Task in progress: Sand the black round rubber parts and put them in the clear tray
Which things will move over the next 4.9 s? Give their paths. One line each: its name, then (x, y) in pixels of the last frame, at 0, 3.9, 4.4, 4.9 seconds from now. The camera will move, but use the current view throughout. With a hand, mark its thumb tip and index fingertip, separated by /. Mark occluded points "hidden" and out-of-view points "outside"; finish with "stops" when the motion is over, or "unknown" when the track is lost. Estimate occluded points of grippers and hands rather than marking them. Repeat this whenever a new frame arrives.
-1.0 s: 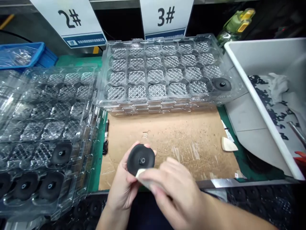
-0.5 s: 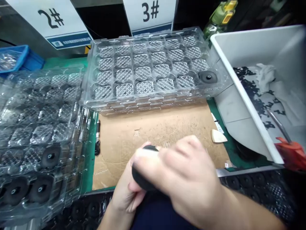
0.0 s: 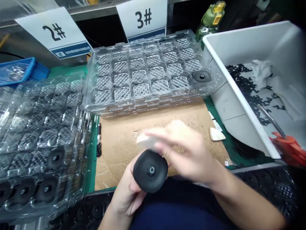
black round rubber part: hidden (135, 172) (144, 187) (151, 199)
white wedge sanding sponge: (145, 139) (127, 189) (139, 160) (171, 157)
right hand: (159, 153)/(144, 145) (143, 192)/(124, 186) (154, 160)/(137, 162) (176, 159)/(167, 153)

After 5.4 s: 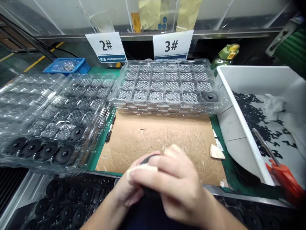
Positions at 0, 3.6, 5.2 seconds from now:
black round rubber part: (149, 172) (133, 156) hidden
white wedge sanding sponge: (143, 168) (157, 142) (140, 152)
left hand: (148, 168)/(157, 152) (119, 163)/(135, 142) unknown
right hand: (158, 179)/(138, 175) (161, 145)/(153, 142) (154, 157)/(140, 153)

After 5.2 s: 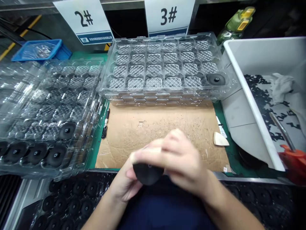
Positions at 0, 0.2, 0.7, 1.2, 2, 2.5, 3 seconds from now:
black round rubber part: hidden (145, 162) (141, 157) (150, 161) (148, 201) (149, 194) (141, 186)
white wedge sanding sponge: (141, 153) (172, 134) (166, 145) (168, 142) (168, 147) stops
right hand: (159, 159)/(141, 155) (176, 138)/(169, 131) (170, 146)/(165, 139) (175, 151)/(170, 143) (157, 209)/(152, 195) (160, 206)/(159, 194) (172, 142)/(168, 142)

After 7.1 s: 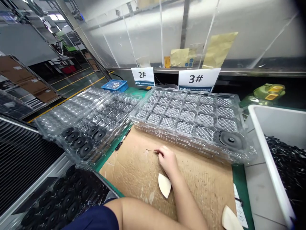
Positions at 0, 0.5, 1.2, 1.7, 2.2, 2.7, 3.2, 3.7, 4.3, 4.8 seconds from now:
white wedge sanding sponge: (164, 185) (164, 185) (164, 185) (164, 185) (164, 185) (164, 185) (164, 185) (164, 185) (164, 183) (161, 179)
black round rubber part: hidden hidden hidden hidden hidden hidden hidden (264, 201) (138, 186) (132, 172)
right hand: (155, 152)/(155, 152) (155, 152)/(155, 152) (156, 151)/(156, 151) (156, 152)/(156, 152) (157, 151)/(159, 151) (297, 131)/(280, 121) unknown

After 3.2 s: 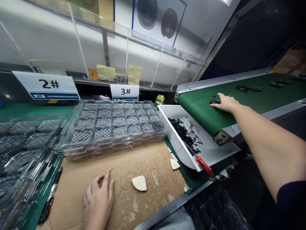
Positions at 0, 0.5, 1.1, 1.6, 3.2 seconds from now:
white wedge sanding sponge: (140, 183) (140, 183) (139, 182) (135, 183) (122, 185)
black round rubber part: (216, 100) (180, 134) (123, 205) (111, 200) (128, 214)
left hand: (111, 179)/(108, 172) (109, 184)/(104, 173) (116, 211)/(119, 192) (104, 209)/(108, 190) (121, 218)/(130, 193)
right hand: (216, 97)/(219, 98) (174, 163)/(167, 139) (141, 201)/(138, 179) (135, 183)/(129, 179) (135, 187)/(124, 186)

